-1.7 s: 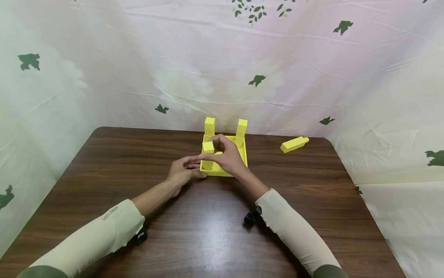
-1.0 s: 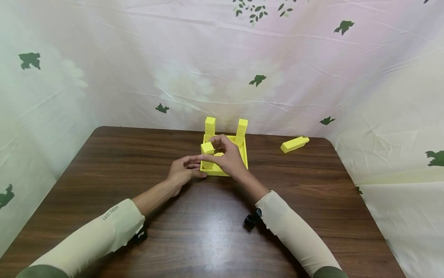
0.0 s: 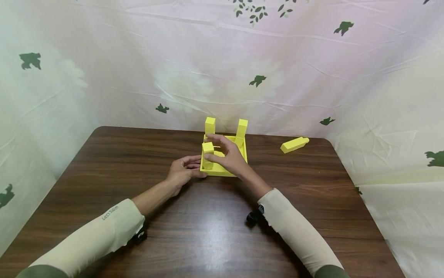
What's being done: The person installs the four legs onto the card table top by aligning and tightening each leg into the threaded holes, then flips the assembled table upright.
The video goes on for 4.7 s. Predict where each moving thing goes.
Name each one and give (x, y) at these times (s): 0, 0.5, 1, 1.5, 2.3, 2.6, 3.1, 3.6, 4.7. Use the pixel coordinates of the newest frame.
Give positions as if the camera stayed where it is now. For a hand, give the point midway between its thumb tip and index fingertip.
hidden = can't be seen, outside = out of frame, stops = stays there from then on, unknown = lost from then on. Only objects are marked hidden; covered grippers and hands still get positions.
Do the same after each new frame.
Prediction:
left hand: (206, 166) (207, 166) (206, 166) (206, 166) (201, 165) (197, 165) (194, 165) (198, 171) (232, 184)
right hand: (207, 147) (206, 149) (206, 149) (206, 150) (232, 143) (246, 142) (263, 143) (282, 140) (297, 145)

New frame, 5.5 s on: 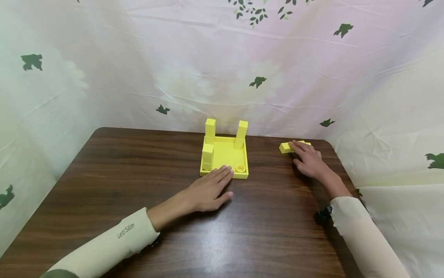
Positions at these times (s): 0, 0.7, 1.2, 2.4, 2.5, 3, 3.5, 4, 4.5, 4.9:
yellow table leg: (293, 147) (290, 150) (289, 149) (282, 146) (281, 145) (270, 146) (259, 150) (247, 154) (243, 156) (242, 157)
right hand: (297, 151) (294, 150) (290, 146) (281, 138) (281, 137) (275, 137) (265, 141) (255, 144) (249, 149) (246, 153)

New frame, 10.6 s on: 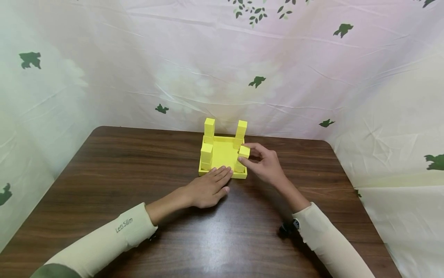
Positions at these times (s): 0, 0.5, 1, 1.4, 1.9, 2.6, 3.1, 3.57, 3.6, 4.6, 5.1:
yellow square table top: (223, 158) (223, 158) (223, 158) (223, 158) (223, 158) (223, 157) (223, 161) (221, 167) (221, 167) (224, 160) (225, 158)
yellow table leg: (207, 157) (207, 157) (207, 157) (207, 157) (207, 157) (206, 156) (206, 158) (203, 156) (203, 156) (206, 134) (207, 130)
yellow table leg: (242, 159) (242, 159) (243, 159) (242, 159) (242, 159) (242, 159) (243, 160) (243, 160) (243, 160) (245, 138) (245, 133)
left hand: (234, 181) (235, 181) (232, 177) (217, 173) (191, 162) (194, 158) (194, 163) (190, 167) (190, 167) (191, 152) (191, 147)
right hand: (244, 154) (244, 154) (248, 151) (259, 149) (260, 155) (259, 160) (260, 164) (260, 171) (261, 171) (269, 161) (269, 158)

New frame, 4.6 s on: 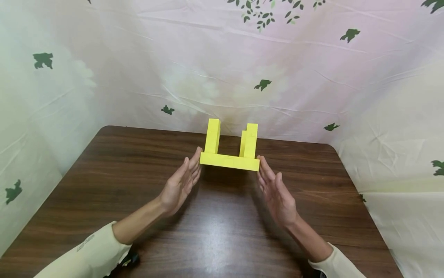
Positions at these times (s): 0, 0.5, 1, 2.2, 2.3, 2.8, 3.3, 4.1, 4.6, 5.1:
yellow square table top: (230, 161) (231, 160) (229, 163) (229, 163) (229, 163) (228, 163) (230, 159) (232, 148) (235, 141) (236, 142)
yellow table leg: (250, 141) (251, 136) (248, 134) (248, 134) (248, 134) (247, 134) (247, 130) hidden hidden hidden
left hand: (197, 153) (197, 148) (196, 145) (196, 152) (198, 159) (209, 167) (213, 164) (222, 142) (225, 133) (228, 132)
right hand: (274, 164) (275, 161) (272, 156) (264, 166) (264, 169) (253, 174) (251, 166) (250, 146) (252, 134) (252, 133)

